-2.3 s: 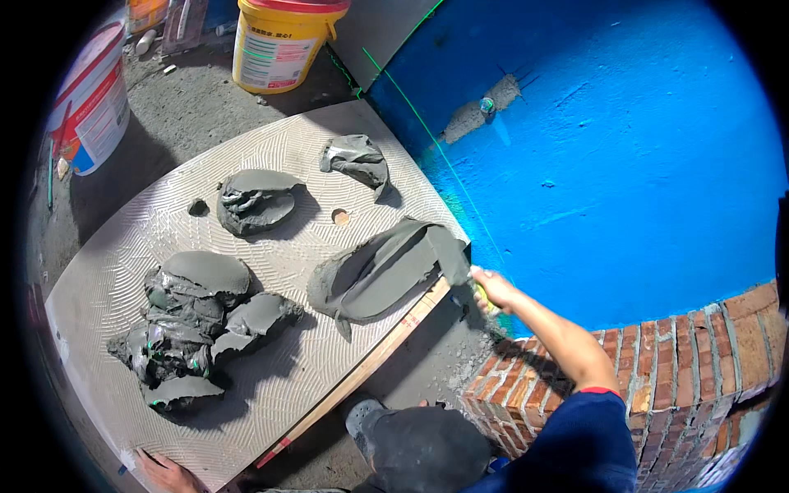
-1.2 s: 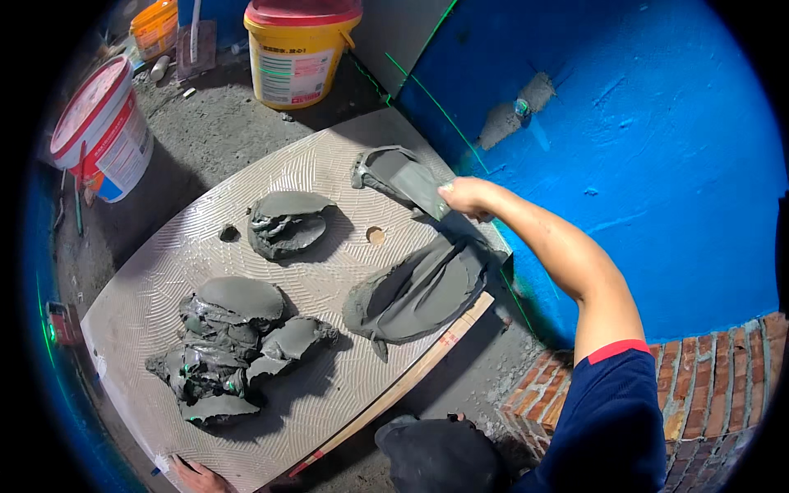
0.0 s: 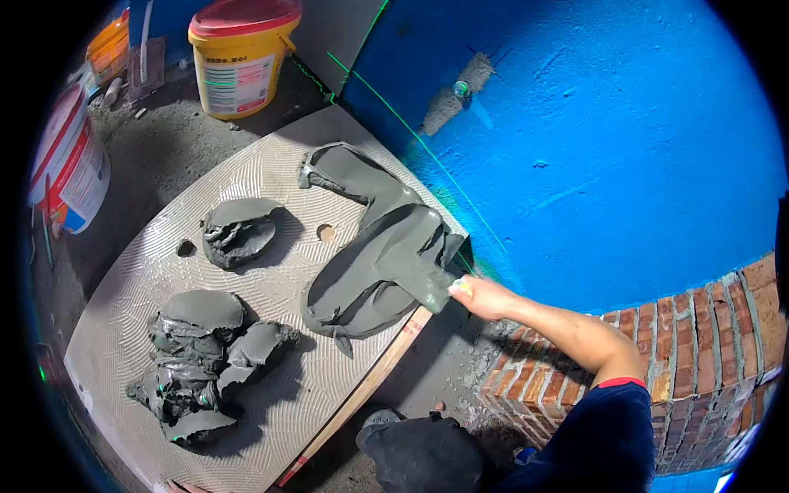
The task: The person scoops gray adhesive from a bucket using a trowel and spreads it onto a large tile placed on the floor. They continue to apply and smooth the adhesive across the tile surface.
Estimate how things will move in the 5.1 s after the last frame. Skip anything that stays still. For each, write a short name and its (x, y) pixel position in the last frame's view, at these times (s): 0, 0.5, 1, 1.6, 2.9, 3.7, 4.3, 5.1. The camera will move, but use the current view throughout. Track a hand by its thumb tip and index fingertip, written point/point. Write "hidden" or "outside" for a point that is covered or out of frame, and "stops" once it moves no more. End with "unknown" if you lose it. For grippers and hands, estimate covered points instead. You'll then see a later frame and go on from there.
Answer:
metal trowel with yellow-green handle: (429, 282) (467, 261) (480, 290) (452, 301) (484, 275) (465, 278) (482, 292) (455, 259)
left hand: (185, 482)/(171, 479) (181, 475)/(168, 476) (183, 475)/(168, 475) (191, 474)/(173, 471) (182, 482)/(168, 479) (422, 361)/(423, 333) (414, 373)/(420, 338) unknown
right hand: (455, 285)/(465, 285) (482, 269)/(492, 265) (496, 300)/(490, 309) (474, 302)/(463, 325) (474, 310)/(476, 311) (449, 294)/(445, 296) (477, 317)/(473, 323) (462, 286)/(471, 282)

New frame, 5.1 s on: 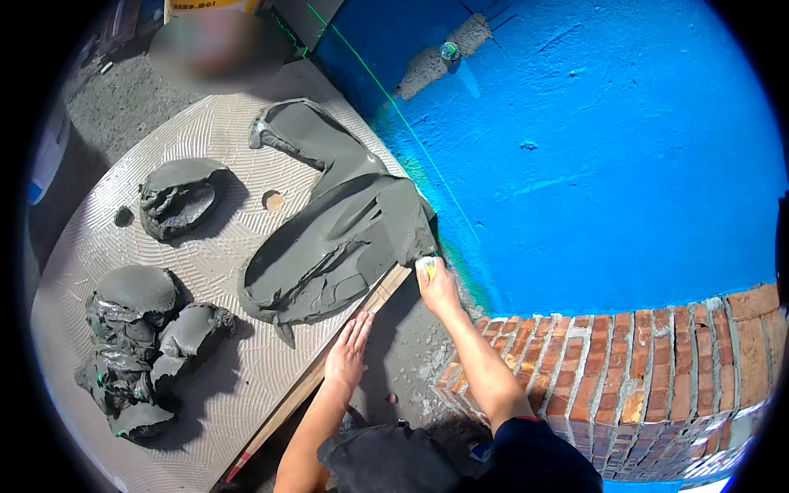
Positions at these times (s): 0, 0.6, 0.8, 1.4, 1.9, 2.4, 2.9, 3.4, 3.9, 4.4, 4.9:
metal trowel with yellow-green handle: (415, 238) (444, 268) (441, 244) (401, 257) (179, 370) (156, 283) (191, 269) (246, 148) (314, 128) (346, 174) (414, 204)
right hand: (421, 268)/(431, 264) (449, 296)/(459, 297) (461, 250)/(457, 268) (419, 283)/(435, 277) (239, 406)/(243, 375) (176, 310)/(195, 284) (218, 305)/(238, 274) (255, 163)/(284, 186) (329, 130)/(356, 155) (359, 169)/(359, 196) (422, 214)/(430, 238)

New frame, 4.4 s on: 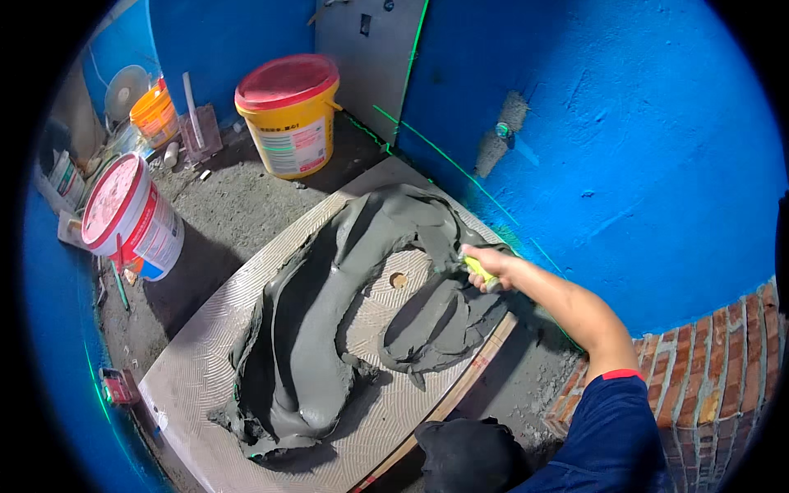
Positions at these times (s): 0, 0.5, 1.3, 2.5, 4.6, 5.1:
metal trowel with yellow-green handle: (452, 251) (511, 264) (421, 218) (418, 202) (437, 198) (410, 180)
left hand: outside outside outside/(302, 492) outside outside outside
right hand: (462, 246)/(467, 268) (519, 272)/(529, 291) (425, 220)/(409, 231) (428, 209)/(434, 215) (448, 197)/(443, 209) (429, 176)/(435, 181)

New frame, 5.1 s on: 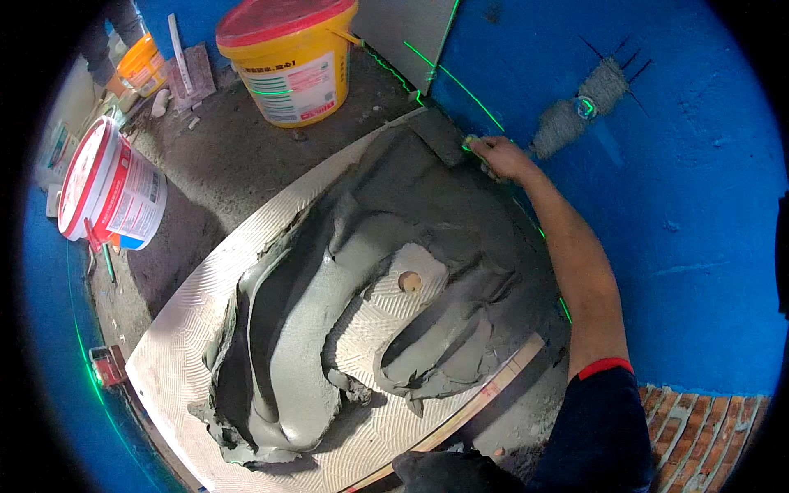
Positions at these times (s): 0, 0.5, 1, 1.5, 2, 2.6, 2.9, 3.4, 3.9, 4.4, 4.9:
metal trowel with yellow-green handle: (450, 141) (484, 132) (411, 130) (374, 158) (388, 131) (419, 165) (283, 297) (366, 201) (261, 276) (412, 126) (262, 236)
right hand: (477, 140)/(482, 146) (489, 163)/(502, 147) (413, 130)/(412, 138) (390, 152)/(383, 160) (374, 132)/(375, 144) (447, 172)/(435, 174) (314, 305)/(310, 284) (399, 231)/(396, 200) (301, 277)/(297, 249) (412, 128)/(419, 107) (285, 226)/(291, 211)

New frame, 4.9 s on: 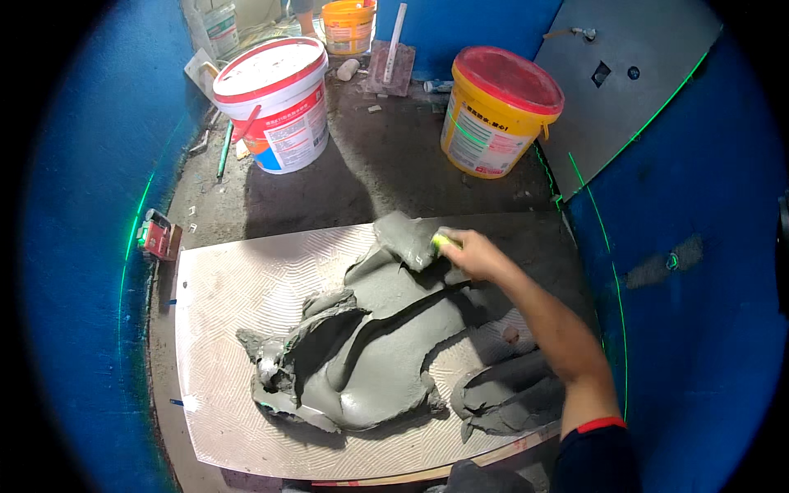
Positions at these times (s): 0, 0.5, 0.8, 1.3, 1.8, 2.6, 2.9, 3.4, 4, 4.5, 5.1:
metal trowel with yellow-green handle: (417, 242) (563, 253) (496, 283) (566, 305) (455, 373) (383, 311) (329, 346) (412, 410) (448, 442) (397, 413) (489, 394)
left hand: outside outside outside outside outside (184, 440)/(178, 429) (171, 393)/(168, 384) (200, 334)/(182, 320) (190, 333)/(178, 318) (194, 330)/(185, 318) (199, 332)/(191, 324)
right hand: (447, 246)/(447, 238) (571, 252)/(572, 258) (523, 284)/(516, 307) (572, 304)/(571, 321) (482, 389)/(497, 384) (408, 336)/(425, 343) (344, 332)/(374, 363) (424, 426)/(451, 452) (458, 467)/(481, 466) (415, 417)/(399, 439) (490, 412)/(511, 425)

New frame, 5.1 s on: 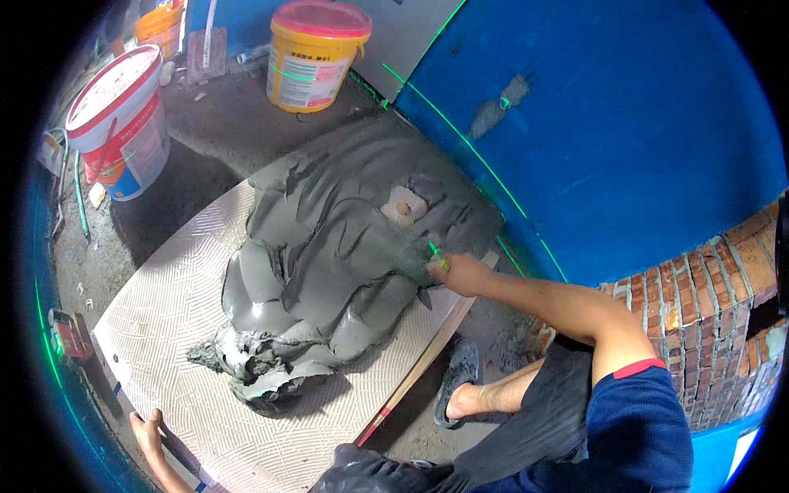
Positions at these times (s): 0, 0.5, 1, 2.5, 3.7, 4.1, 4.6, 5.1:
metal trowel with yellow-green handle: (414, 255) (458, 270) (460, 180) (481, 287) (423, 364) (344, 377) (391, 307) (333, 254)
left hand: (153, 411)/(142, 411) (148, 414)/(137, 411) (151, 416)/(138, 410) (143, 416)/(126, 415) (147, 420)/(137, 419) (149, 418)/(138, 416) (151, 419)/(141, 418) (162, 412)/(151, 418)
right hand: (427, 265)/(449, 271) (474, 271)/(484, 292) (474, 182)/(480, 191) (507, 296)/(505, 302) (457, 374)/(465, 376) (408, 408)/(408, 380) (427, 307)/(440, 319) (360, 275)/(372, 257)

